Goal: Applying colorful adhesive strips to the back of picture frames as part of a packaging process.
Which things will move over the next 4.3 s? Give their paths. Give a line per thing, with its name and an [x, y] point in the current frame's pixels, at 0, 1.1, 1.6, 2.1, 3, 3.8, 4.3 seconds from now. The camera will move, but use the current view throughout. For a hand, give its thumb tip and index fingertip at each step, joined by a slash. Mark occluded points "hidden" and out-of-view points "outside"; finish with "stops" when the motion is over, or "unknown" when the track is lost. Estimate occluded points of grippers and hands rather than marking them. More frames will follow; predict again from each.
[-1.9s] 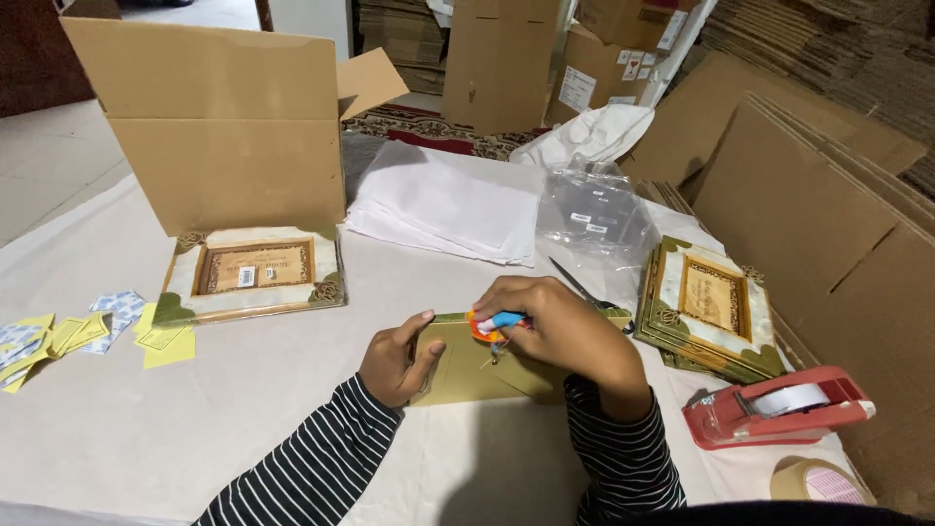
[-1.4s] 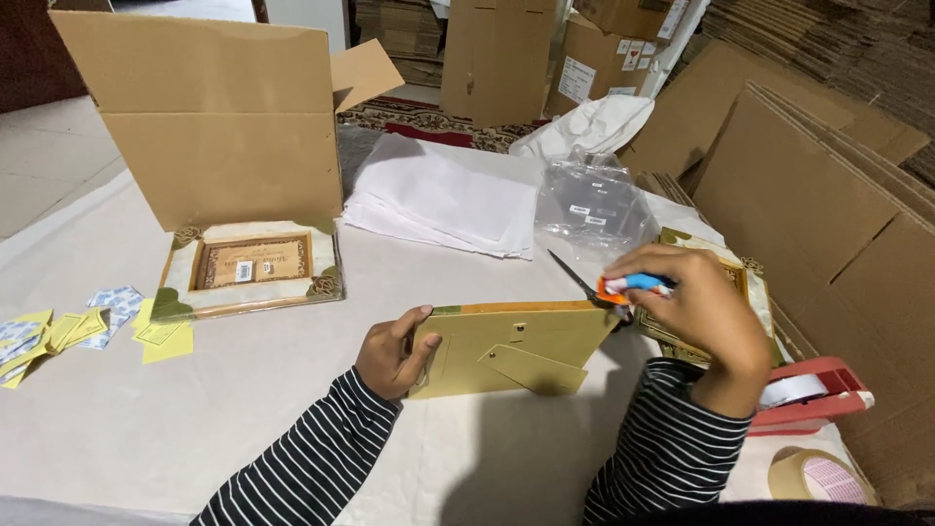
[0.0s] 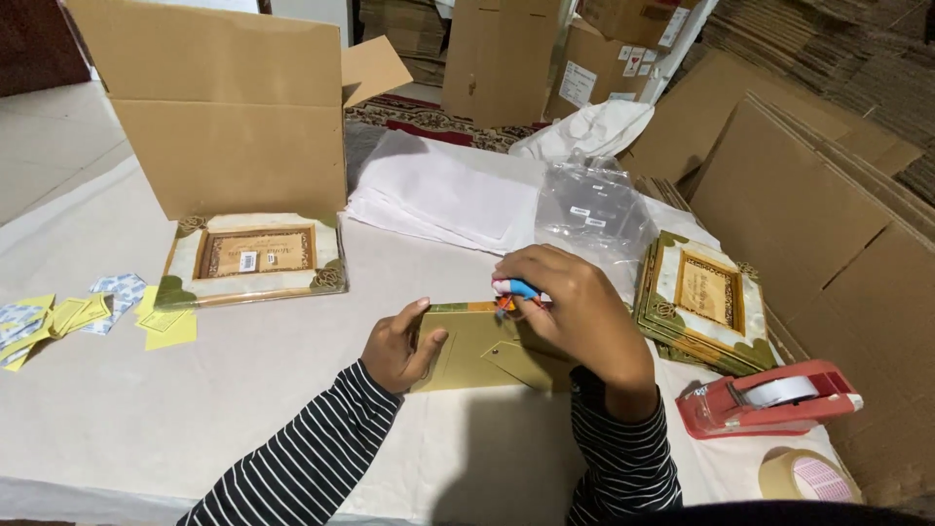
small blue and pink handheld applicator: [516, 291] [493, 318] [626, 301] [620, 302] [670, 277] [622, 297] [615, 297]
right hand: [516, 295]/[496, 280] [490, 324]/[459, 316] [636, 305]/[604, 296] [622, 309]/[604, 301] [674, 278]/[655, 273] [621, 309]/[600, 293] [627, 309]/[601, 295]

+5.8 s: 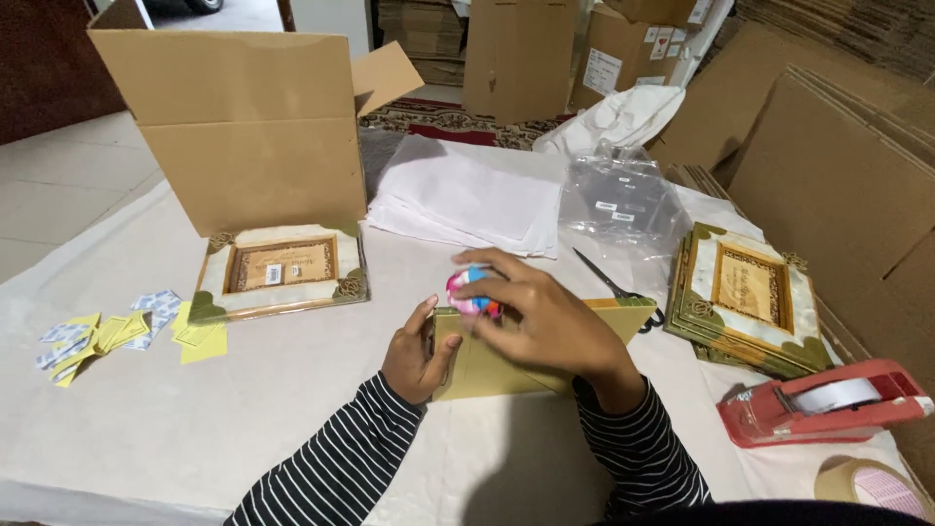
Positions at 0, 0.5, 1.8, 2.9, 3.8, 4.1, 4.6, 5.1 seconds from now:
small blue and pink handheld applicator: [473, 289] [461, 312] [702, 289] [537, 300] [440, 314] [442, 314] [489, 320] [556, 296]
left hand: [452, 339]/[436, 298] [454, 337]/[436, 293] [453, 340]/[450, 314] [453, 340]/[439, 303] [454, 343]/[438, 307] [453, 339]/[436, 303] [456, 339]/[441, 303] [454, 330]/[433, 285]
right hand: [468, 322]/[455, 310] [447, 313]/[434, 313] [680, 295]/[670, 275] [522, 304]/[509, 294] [449, 332]/[429, 329] [447, 334]/[433, 330] [480, 325]/[464, 321] [547, 302]/[537, 297]

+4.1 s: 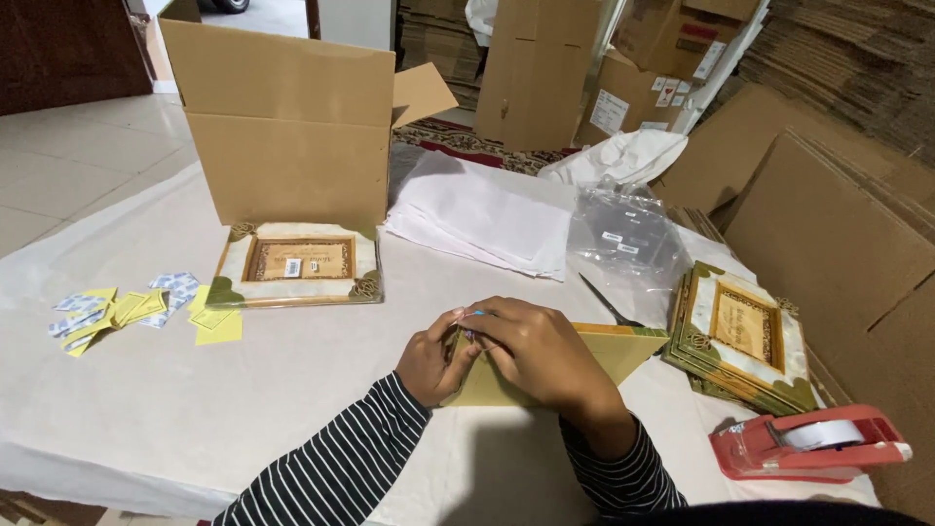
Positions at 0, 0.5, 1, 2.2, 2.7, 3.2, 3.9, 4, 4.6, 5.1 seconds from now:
small blue and pink handheld applicator: [475, 317] [519, 327] [580, 311] [668, 313] [645, 318] [589, 318] [475, 323] [479, 326] [557, 327] [664, 320]
left hand: [473, 346]/[461, 309] [475, 346]/[465, 310] [474, 338]/[458, 293] [464, 344]/[459, 333] [466, 348]/[462, 339] [467, 346]/[462, 339] [466, 345]/[459, 337] [465, 348]/[460, 339] [465, 352]/[461, 341] [471, 351]/[455, 345]
right hand: [479, 337]/[465, 332] [510, 331]/[495, 326] [570, 317]/[561, 311] [672, 323]/[647, 314] [642, 331]/[628, 323] [595, 329]/[572, 314] [472, 324]/[450, 319] [471, 328]/[451, 323] [554, 333]/[528, 326] [652, 322]/[638, 314]

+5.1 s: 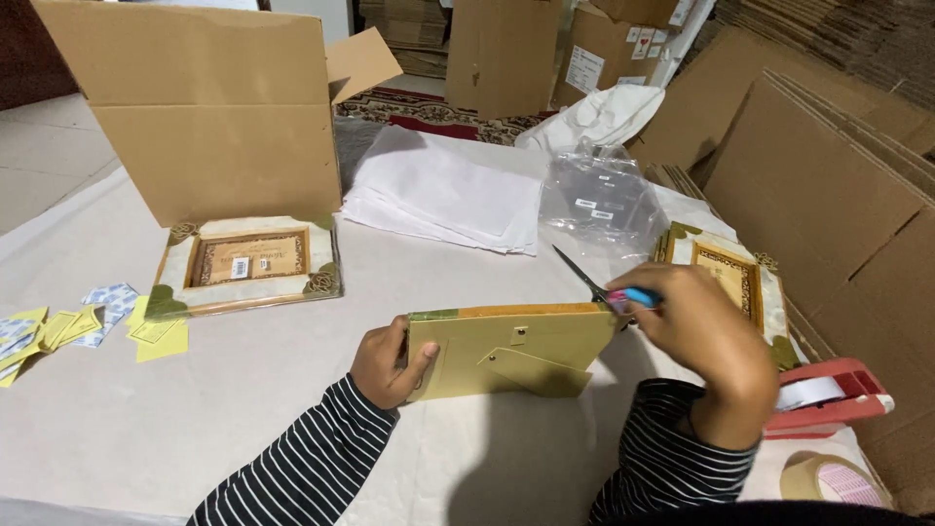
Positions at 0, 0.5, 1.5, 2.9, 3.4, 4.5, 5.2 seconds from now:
small blue and pink handheld applicator: [631, 298] [624, 290] [577, 279] [665, 279] [431, 323] [626, 296] [586, 311]
left hand: [431, 346]/[415, 340] [427, 342]/[413, 326] [429, 346]/[418, 329] [444, 345]/[402, 346] [442, 347]/[410, 345] [443, 352]/[398, 362] [443, 358]/[417, 358]
right hand: [618, 301]/[604, 293] [627, 310]/[621, 295] [564, 292]/[549, 264] [639, 282]/[632, 257] [434, 329]/[404, 321] [632, 304]/[603, 291] [584, 319]/[558, 312]

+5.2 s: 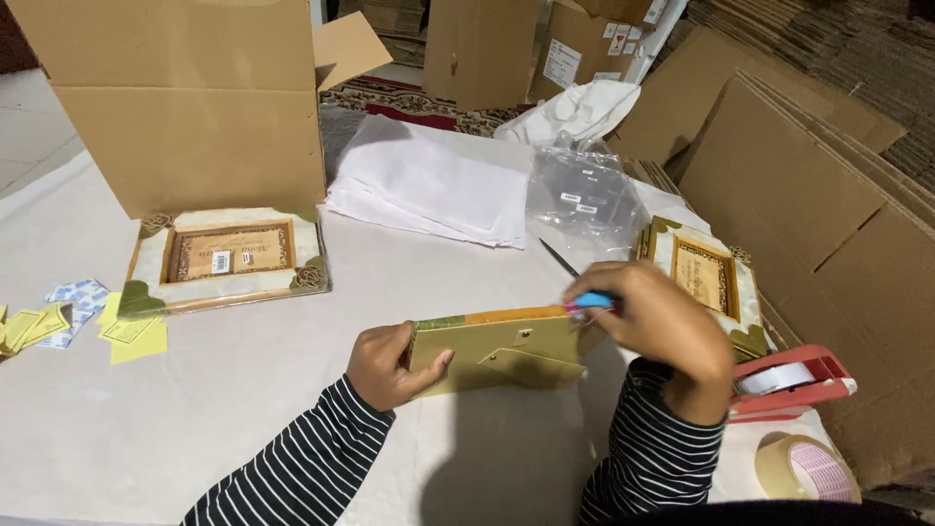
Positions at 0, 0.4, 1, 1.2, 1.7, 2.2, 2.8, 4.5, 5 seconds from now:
small blue and pink handheld applicator: [590, 304] [434, 316] [432, 317] [436, 330] [578, 292] [621, 283] [510, 311] hidden hidden
left hand: [445, 353]/[418, 353] [448, 350]/[414, 358] [442, 350]/[411, 356] [439, 349]/[419, 350] [438, 348]/[433, 323] [438, 355]/[417, 354] [441, 359]/[418, 358] [451, 367]/[409, 379] [448, 356]/[426, 363]
right hand: [589, 312]/[562, 305] [442, 331]/[422, 327] [445, 325]/[418, 321] [448, 333]/[422, 331] [584, 292]/[554, 292] [637, 290]/[603, 289] [511, 317]/[490, 308] unknown

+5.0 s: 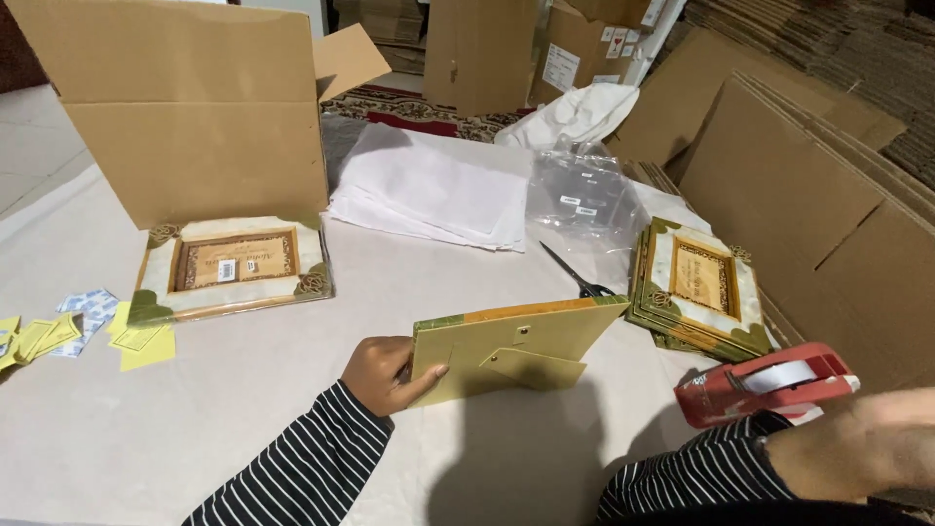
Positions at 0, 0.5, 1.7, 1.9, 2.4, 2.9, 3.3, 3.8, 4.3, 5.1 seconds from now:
small blue and pink handheld applicator: hidden hidden [639, 315] [621, 297] [428, 342] [418, 348] [442, 342] [493, 331] [477, 318] [449, 354]
left hand: [438, 365]/[417, 372] [434, 364]/[411, 369] [441, 371]/[397, 385] [443, 376]/[396, 389] [438, 370]/[408, 378] [436, 372]/[405, 379] [437, 373]/[412, 379] [434, 372]/[413, 337] [441, 380]/[421, 349] [442, 379]/[424, 347]

